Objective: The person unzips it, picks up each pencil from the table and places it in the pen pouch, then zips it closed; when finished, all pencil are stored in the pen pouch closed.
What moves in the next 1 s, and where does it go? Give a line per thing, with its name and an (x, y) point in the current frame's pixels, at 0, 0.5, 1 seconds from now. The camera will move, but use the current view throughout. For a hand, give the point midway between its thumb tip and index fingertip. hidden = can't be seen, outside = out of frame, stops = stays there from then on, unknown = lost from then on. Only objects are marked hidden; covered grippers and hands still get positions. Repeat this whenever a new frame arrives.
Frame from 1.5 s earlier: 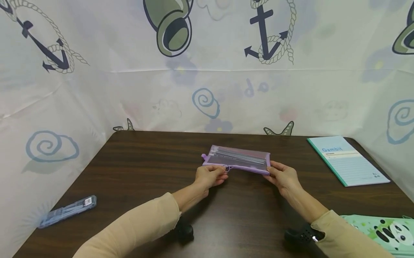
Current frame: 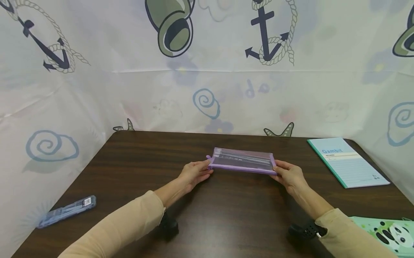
purple mesh pen pouch: (243, 161) (235, 163) (234, 165)
left hand: (204, 163) (199, 166) (199, 170)
right hand: (268, 164) (260, 166) (259, 169)

